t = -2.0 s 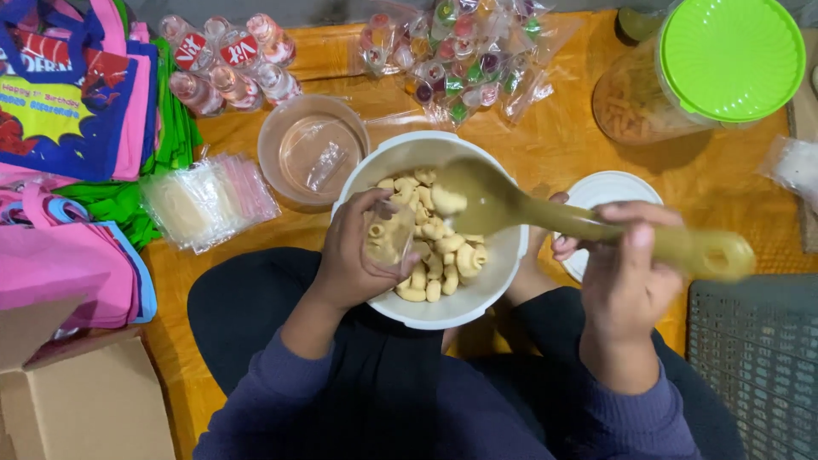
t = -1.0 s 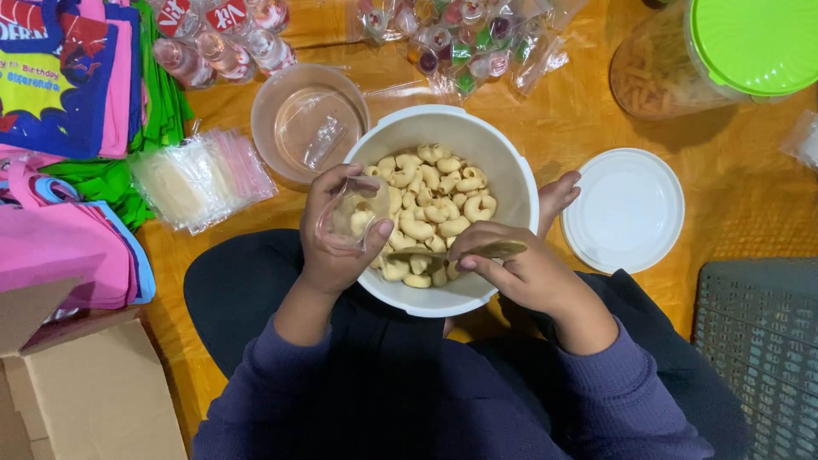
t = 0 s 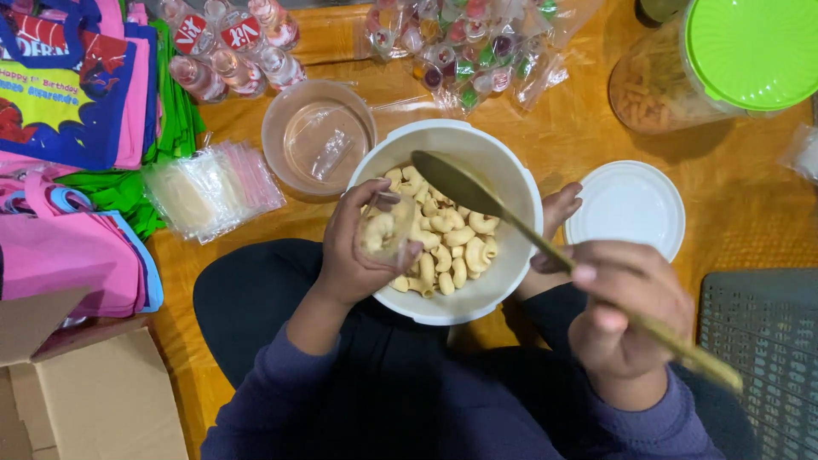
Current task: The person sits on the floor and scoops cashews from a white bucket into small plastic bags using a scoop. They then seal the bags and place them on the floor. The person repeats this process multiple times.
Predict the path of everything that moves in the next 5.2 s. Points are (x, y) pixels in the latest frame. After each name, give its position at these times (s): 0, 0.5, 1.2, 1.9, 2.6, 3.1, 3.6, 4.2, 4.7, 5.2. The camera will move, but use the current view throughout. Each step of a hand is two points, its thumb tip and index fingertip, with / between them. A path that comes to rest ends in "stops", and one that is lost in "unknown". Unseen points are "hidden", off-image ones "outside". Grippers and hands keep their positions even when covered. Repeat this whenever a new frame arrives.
olive-green plastic scoop: (543, 247) (453, 243) (484, 240) (508, 235) (566, 212) (523, 234) (462, 230) (556, 229) (514, 245) (467, 250)
small clear plastic bag: (386, 230) (365, 224) (365, 226) (367, 227) (387, 228) (368, 227) (359, 230) (399, 234) (394, 227) (380, 246)
left hand: (418, 243)/(384, 184) (390, 221)/(363, 183) (399, 232)/(358, 177) (401, 234)/(360, 177) (421, 242)/(382, 181) (395, 218)/(380, 187) (383, 249)/(346, 182) (433, 263)/(394, 188) (410, 237)/(401, 203) (376, 220)/(377, 221)
right hand: (599, 312)/(572, 266) (469, 238)/(453, 241) (507, 224)/(487, 227) (542, 203)/(518, 213) (637, 219)/(605, 209) (557, 246)/(540, 228) (495, 209)/(473, 214) (623, 264)/(587, 243) (542, 277)/(521, 258) (482, 233)/(461, 238)

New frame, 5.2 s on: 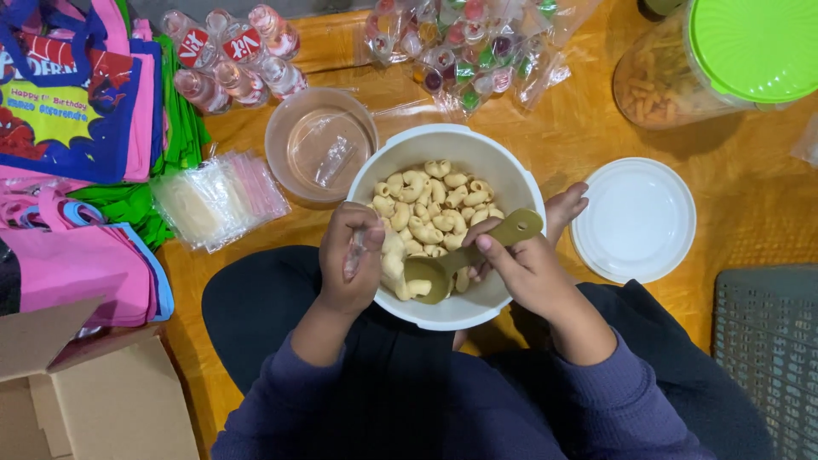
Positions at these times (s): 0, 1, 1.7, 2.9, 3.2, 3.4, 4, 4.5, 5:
olive-green plastic scoop: (469, 254) (546, 246) (463, 237) (586, 226) (547, 287) (565, 262) (480, 253) (577, 218) (553, 243)
small clear plastic bag: (381, 253) (387, 234) (385, 237) (391, 235) (400, 234) (394, 230) (385, 240) (390, 233) (391, 233)
left hand: (377, 227)/(378, 228) (425, 258)/(386, 197) (404, 243)/(391, 219) (430, 257)/(378, 197) (435, 256)/(388, 188) (422, 245)/(385, 194) (379, 223)/(381, 203) (428, 250)/(379, 183) (425, 246)/(394, 202)
right hand: (484, 237)/(463, 242) (593, 287)/(561, 257) (479, 236)/(458, 234) (653, 224)/(611, 219) (602, 359)/(570, 304) (591, 300)/(565, 272) (504, 235)/(483, 237) (651, 214)/(607, 208) (601, 279)/(568, 251)

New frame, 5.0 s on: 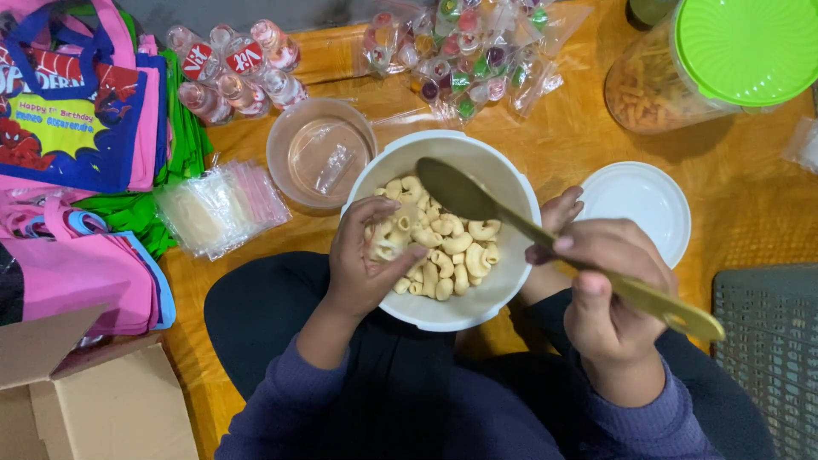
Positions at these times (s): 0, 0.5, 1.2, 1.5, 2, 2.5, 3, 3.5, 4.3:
olive-green plastic scoop: (543, 239) (456, 259) (459, 228) (451, 259) (455, 204) (479, 214) (502, 235) (479, 258) (581, 222)
left hand: (422, 248)/(392, 206) (411, 248)/(352, 197) (400, 230)/(394, 252) (402, 222)/(404, 205) (421, 244)/(395, 198) (427, 242)/(344, 176) (410, 243)/(373, 194) (414, 249)/(387, 199) (429, 258)/(400, 203)
right hand: (589, 272)/(558, 246) (458, 256)/(443, 251) (472, 258)/(453, 250) (460, 283)/(445, 277) (462, 235)/(440, 211) (457, 203)/(466, 208) (510, 217)/(496, 238) (481, 257)/(469, 254) (644, 225)/(597, 225)

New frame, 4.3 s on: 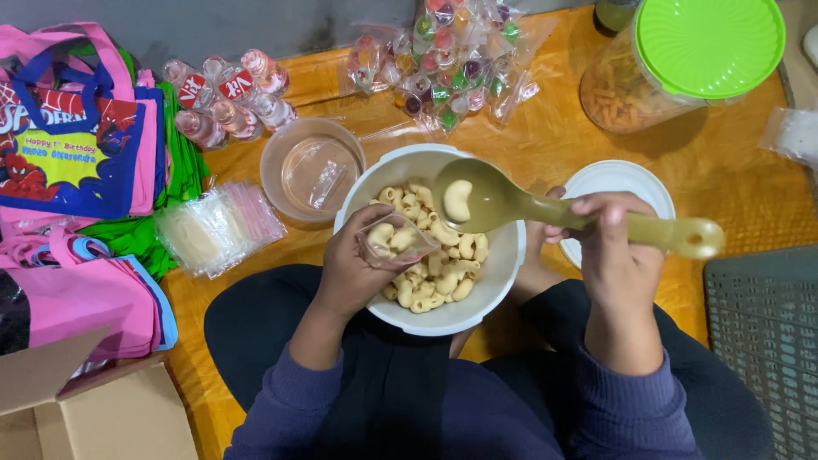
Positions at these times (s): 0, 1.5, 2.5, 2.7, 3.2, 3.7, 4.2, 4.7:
olive-green plastic scoop: (556, 212) (527, 226) (460, 272) (455, 312) stops
small clear plastic bag: (394, 241) (390, 237) (392, 244) (401, 256) (420, 233) (414, 246) (409, 246) (415, 251)
left hand: (419, 258)/(388, 207) (404, 248)/(376, 199) (409, 246)/(398, 213) (429, 280)/(413, 219) (434, 275)/(415, 208) (430, 246)/(431, 208) (413, 237)/(428, 212) (422, 246)/(425, 219)
right hand: (612, 210)/(573, 215) (556, 198)/(537, 210) (473, 269)/(445, 256) (427, 264)/(419, 248) (445, 225)/(443, 206) (435, 235)/(424, 236) (435, 230)/(412, 224) (429, 257)/(433, 233)

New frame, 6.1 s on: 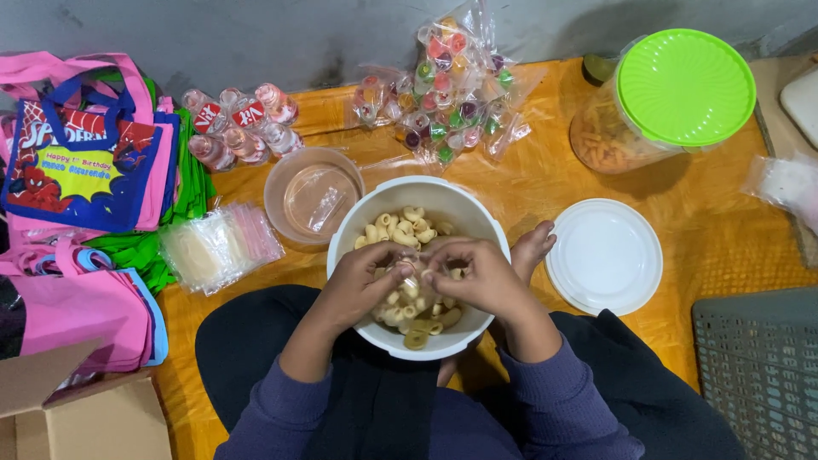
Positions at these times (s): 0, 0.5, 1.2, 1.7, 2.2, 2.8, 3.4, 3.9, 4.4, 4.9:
small clear plastic bag: (409, 282) (407, 269) (409, 271) (407, 272) (408, 276) (408, 281) (410, 273) (403, 249) (379, 129) (379, 129)
left hand: (411, 267)/(415, 252) (395, 255)/(393, 242) (398, 255)/(396, 250) (396, 252)/(395, 248) (398, 257)/(401, 252) (403, 261)/(405, 259) (384, 256)/(387, 257) (316, 246)/(320, 218) (216, 223)/(209, 212) (334, 226)/(327, 212)
right hand: (429, 277)/(427, 272) (440, 263)/(437, 247) (434, 252)/(429, 250) (426, 253)/(421, 250) (419, 255)/(416, 252) (412, 258)/(410, 257) (432, 255)/(433, 255) (441, 222)/(435, 223) (424, 188)/(414, 163) (409, 271)/(411, 262)

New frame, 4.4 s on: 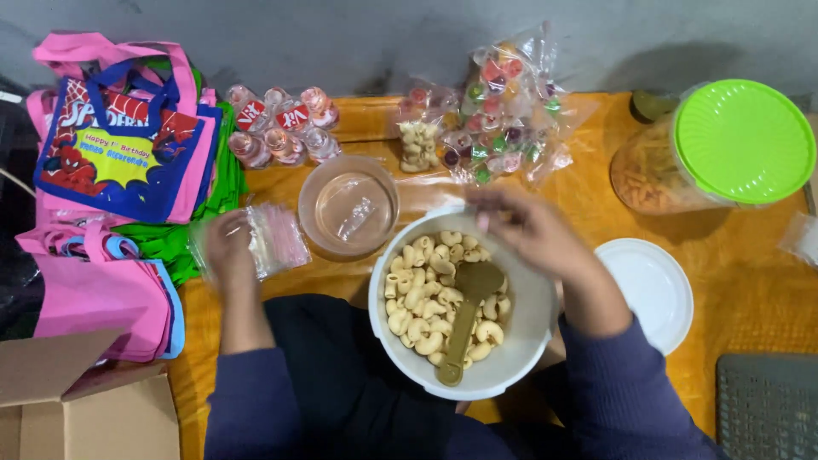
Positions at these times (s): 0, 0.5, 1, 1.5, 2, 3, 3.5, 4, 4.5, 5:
olive-green plastic scoop: (465, 317) (465, 317) (465, 317) (465, 317) (465, 317) (465, 317) (465, 317) (465, 317) (465, 317) (497, 282)
small clear plastic bag: (355, 216) (356, 207) (349, 197) (460, 314) (485, 334) (468, 317) (468, 313) (492, 360) (463, 351) (424, 280)
left hand: (248, 224)/(243, 212) (359, 235)/(354, 220) (344, 217)/(344, 216) (441, 313)/(447, 306) (473, 350)/(472, 314) (410, 303)/(407, 303) (432, 332)/(424, 297) (444, 414)/(439, 292) (449, 385)/(477, 304) (442, 304)/(405, 220)
right hand: (478, 223)/(468, 195) (447, 301)/(448, 290) (461, 267)/(459, 243) (460, 321)/(463, 301) (453, 331)/(479, 333) (534, 277)/(555, 280) (500, 294)/(512, 279) (520, 368)/(510, 367) (526, 361)/(511, 338) (492, 302)/(477, 283)

